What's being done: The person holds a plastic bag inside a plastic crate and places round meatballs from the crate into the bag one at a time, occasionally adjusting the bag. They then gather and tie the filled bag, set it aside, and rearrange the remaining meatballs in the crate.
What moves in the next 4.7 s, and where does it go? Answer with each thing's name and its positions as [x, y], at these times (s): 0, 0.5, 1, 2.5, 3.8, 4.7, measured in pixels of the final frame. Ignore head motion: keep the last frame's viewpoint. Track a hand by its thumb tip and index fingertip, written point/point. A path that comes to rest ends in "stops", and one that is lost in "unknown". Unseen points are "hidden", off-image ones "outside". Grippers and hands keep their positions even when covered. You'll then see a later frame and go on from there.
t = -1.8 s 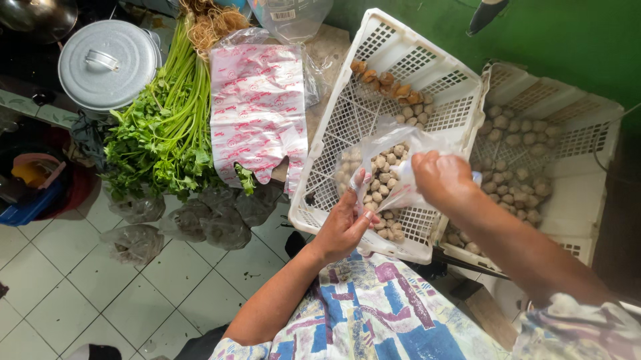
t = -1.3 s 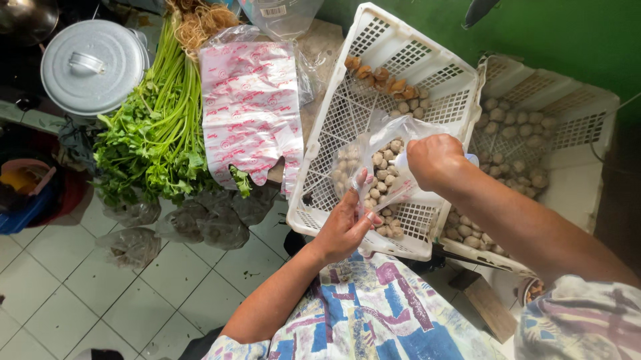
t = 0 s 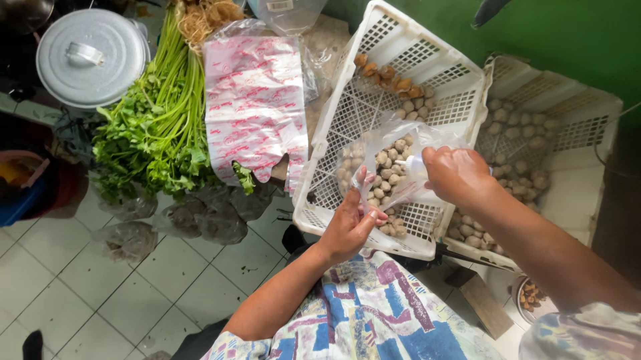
clear plastic bag of meatballs: [386, 168] [369, 166] [323, 172] [442, 166] [384, 194] [402, 186]
white plastic squeeze bottle: [439, 168] [360, 20] [315, 6] [325, 12] stops
left hand: [373, 214]/[359, 167] [381, 217]/[377, 170] [370, 214]/[377, 191] [435, 121]/[442, 112] [431, 174]/[446, 179] [440, 134]/[435, 85]
right hand: [428, 181]/[435, 167] [335, 47]/outside [283, 1]/outside [500, 150]/[497, 141] [442, 207]/[448, 205] [390, 245]/[385, 226]

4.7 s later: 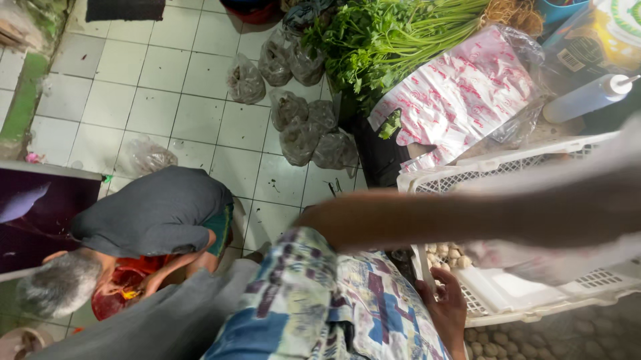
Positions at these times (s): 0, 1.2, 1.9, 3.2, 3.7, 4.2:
clear plastic bag of meatballs: [561, 235] [250, 155] [262, 149] [241, 94] stops
left hand: outside [231, 148]/[237, 154] [229, 136]/[236, 142] [210, 74]/[232, 92] [213, 76]/[235, 88] [214, 83]/[233, 89]
right hand: [420, 283]/[432, 269] [455, 210]/[470, 205] [299, 188]/[303, 162] [288, 180]/[297, 172] [296, 190]/[304, 190] [290, 188]/[304, 196]

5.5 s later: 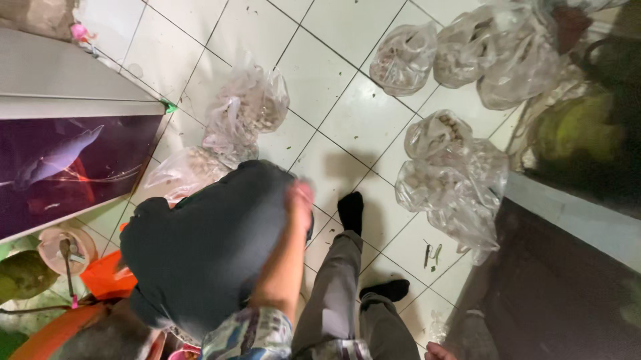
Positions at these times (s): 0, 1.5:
left hand: [300, 172]/[296, 178] outside
right hand: [412, 324]/[419, 315] outside

